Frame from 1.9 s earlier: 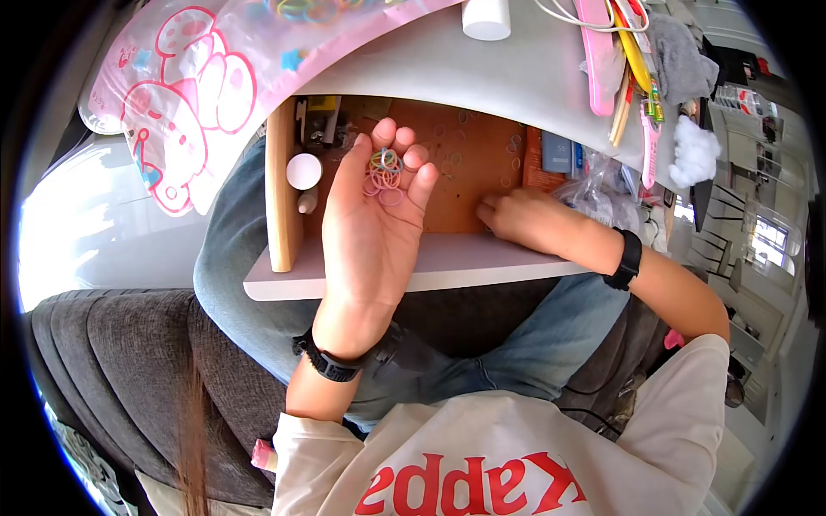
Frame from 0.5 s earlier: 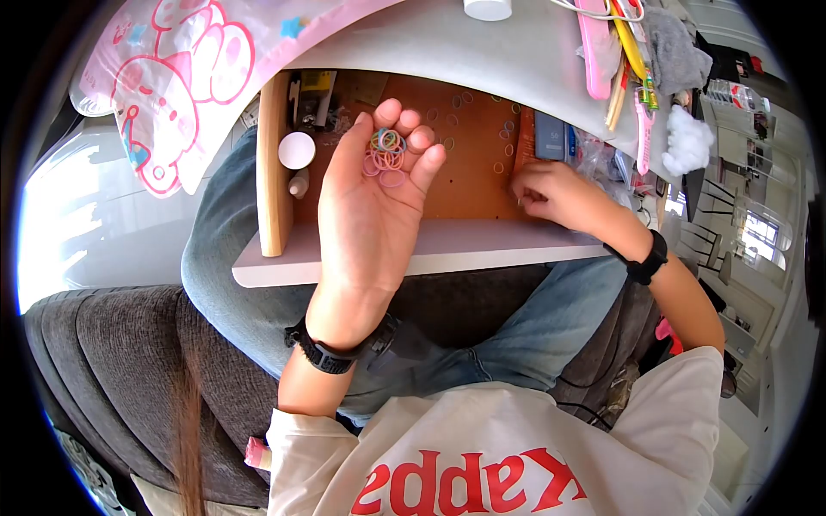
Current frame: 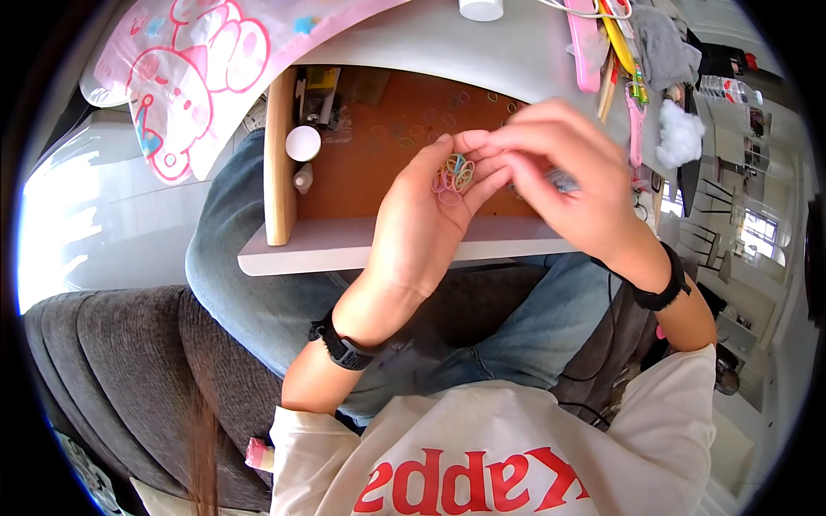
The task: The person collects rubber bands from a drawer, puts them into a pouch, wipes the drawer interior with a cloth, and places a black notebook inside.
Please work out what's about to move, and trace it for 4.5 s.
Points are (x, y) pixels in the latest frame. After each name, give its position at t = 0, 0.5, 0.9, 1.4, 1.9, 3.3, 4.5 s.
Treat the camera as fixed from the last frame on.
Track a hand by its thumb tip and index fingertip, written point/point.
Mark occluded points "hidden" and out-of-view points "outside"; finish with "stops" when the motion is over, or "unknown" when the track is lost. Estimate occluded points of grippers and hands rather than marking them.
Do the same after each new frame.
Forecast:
bunch of colorful rubber bands: (453, 174) (402, 153) (400, 153) (398, 153) (396, 153) (394, 153) (388, 153)
left hand: (439, 135)/(479, 135) (377, 117)/(419, 104) (376, 116)/(418, 106) unknown
right hand: (514, 160)/(504, 143) (521, 190)/(513, 177) (515, 174)/(508, 167) (525, 179)/(524, 172) (517, 185)/(516, 175) (513, 146)/(508, 134) (516, 120)/(517, 109)

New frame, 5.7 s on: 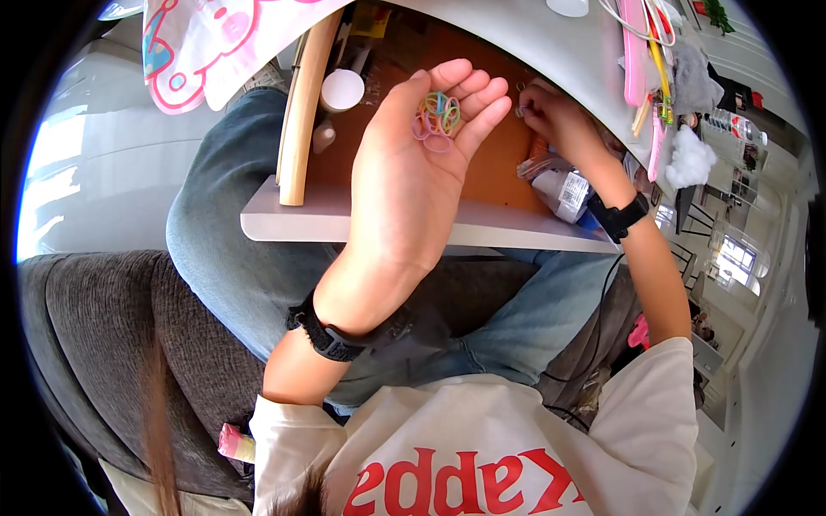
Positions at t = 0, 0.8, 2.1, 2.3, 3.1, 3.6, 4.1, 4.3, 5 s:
bunch of colorful rubber bands: (438, 119) (414, 107) (425, 113) (428, 116) (447, 126) (489, 163) (343, 116) (336, 116) (335, 105)
small clump of blue and purple rubber bands: (520, 111) (533, 80) (529, 94) (530, 135) (453, 121) (488, 164) (334, 126) (328, 125) (327, 111)
left hand: (415, 71)/(463, 66) (385, 61)/(441, 50) (402, 66)/(453, 57) (411, 76)/(460, 60) (435, 81)/(487, 76) (477, 114)/(519, 123) (297, 76)/(338, 78) (292, 76)/(318, 79) (309, 69)/(324, 58)
right hand: (530, 112)/(531, 105) (543, 78)/(541, 60) (529, 98)/(529, 84) (532, 143)/(529, 125) (502, 156)/(493, 125) (539, 166)/(523, 145) (423, 119)/(417, 89) (418, 115)/(401, 95) (448, 126)/(434, 93)

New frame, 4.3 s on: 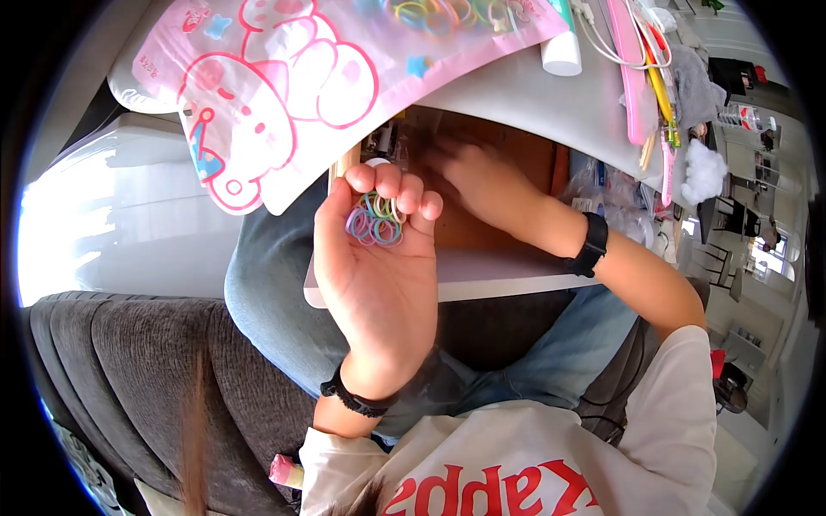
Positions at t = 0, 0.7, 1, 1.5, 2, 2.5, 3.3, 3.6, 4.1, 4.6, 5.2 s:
bunch of colorful rubber bands: (376, 221) (373, 209) (375, 211) (384, 207) (396, 206) (450, 210) (420, 202) (388, 211) (155, 363) (144, 311) (153, 331)
small clump of blue and purple rubber bands: (370, 228) (368, 215) (370, 217) (378, 214) (391, 212) hidden hidden hidden hidden hidden hidden
left hand: (334, 187)/(356, 190) (347, 179)/(357, 170) (343, 180)/(359, 173) (345, 171)/(369, 174) (360, 168)/(384, 172) (432, 166)/(470, 154) (398, 158)/(426, 154) (372, 139)/(375, 193) (110, 312)/(140, 357) (127, 294)/(135, 314) (140, 304)/(144, 323)
right hand: (443, 177)/(427, 158) (472, 183)/(455, 154) (464, 159)/(457, 149) (495, 193)/(483, 176) (487, 183)/(478, 171) (544, 219)/(546, 207) (535, 273)/(537, 271) (522, 313)/(522, 311) (451, 287)/(438, 282) (392, 223)/(390, 209) (367, 239)/(362, 224)

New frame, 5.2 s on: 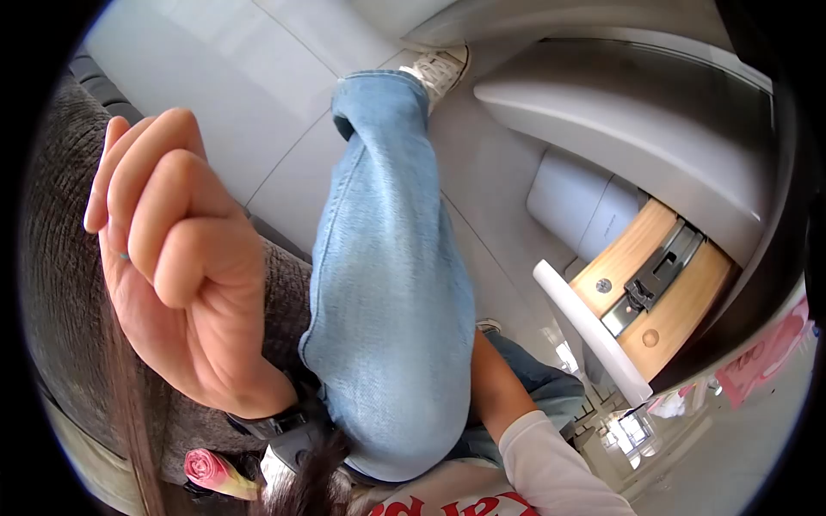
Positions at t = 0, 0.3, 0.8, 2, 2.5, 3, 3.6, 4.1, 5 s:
bunch of colorful rubber bands: (124, 257) (134, 248) hidden hidden hidden hidden (140, 118) (373, 365) (602, 476)
wooden drawer with white front: (635, 303) (635, 303) (635, 303) (635, 303) (635, 303) (635, 303) (635, 303) (635, 303) (635, 348)
left hand: (124, 134)/(108, 225) (136, 129)/(120, 216) (132, 135)/(119, 212) (126, 174)/(118, 199) unknown
right hand: (420, 238)/(426, 219) (398, 235)/(402, 214) (428, 172)/(431, 156) (532, 62)/(537, 59) unknown

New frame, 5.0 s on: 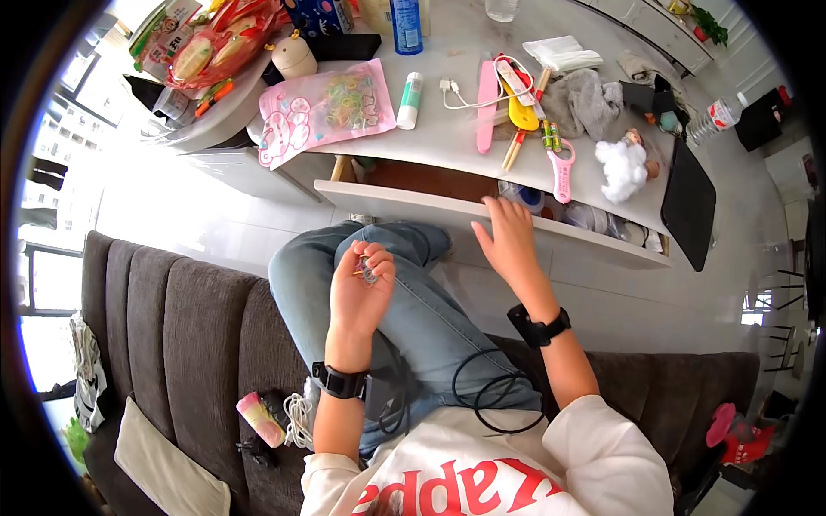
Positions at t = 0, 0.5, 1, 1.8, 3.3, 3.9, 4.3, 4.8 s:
bunch of colorful rubber bands: (365, 268) (352, 241) (367, 206) (360, 216) (381, 193) (377, 192) (389, 194) (389, 192)
wooden drawer with white front: (488, 199) (468, 215) (448, 222) stops
left hand: (357, 241)/(355, 249) (344, 217)/(345, 224) (359, 188)/(360, 188) (346, 195)/(350, 198) (367, 176)/(375, 170) (362, 175)/(372, 168) (379, 173)/(398, 164) (377, 173)/(394, 163)
right hand: (480, 224)/(488, 199) (474, 255)/(477, 240) (438, 196)/(438, 184) (447, 203)/(446, 199) (458, 205)/(456, 205) (450, 212)/(446, 202) (418, 202)/(422, 194) (438, 208)/(434, 201)

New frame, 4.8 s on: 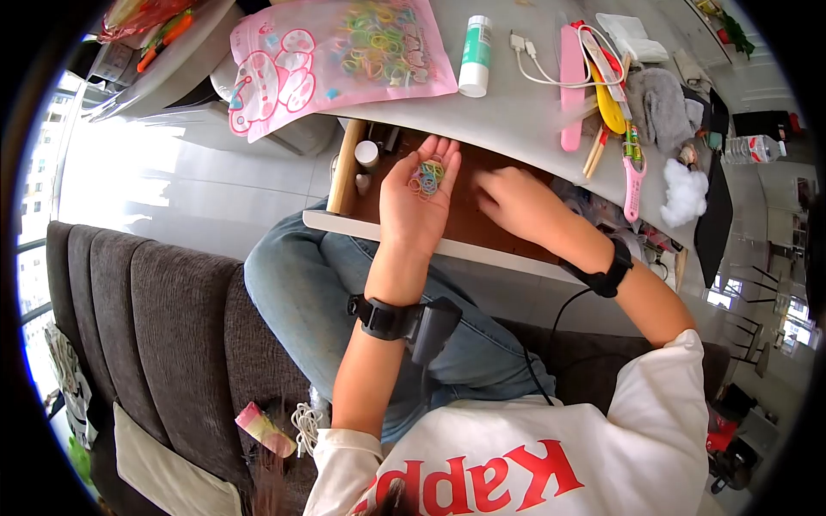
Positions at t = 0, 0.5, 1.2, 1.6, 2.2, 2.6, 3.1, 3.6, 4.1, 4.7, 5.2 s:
bunch of colorful rubber bands: (427, 178) (423, 179) (420, 181) (419, 181) (408, 178) (410, 179) (408, 183) (404, 188) (402, 206) (392, 235) (400, 231)
small blue rubber bands: hidden hidden hidden hidden hidden hidden hidden (482, 167) (512, 170) (489, 184) (492, 189)
right hand: (484, 199)/(479, 189) (476, 194)/(477, 185) (471, 153)/(469, 136) (472, 142)/(475, 139) (467, 144)/(470, 126) (495, 145)/(500, 134) (495, 152)/(498, 144) (484, 169)/(485, 164) (513, 169)/(523, 170) (493, 183)/(497, 178) (495, 191)/(504, 188)

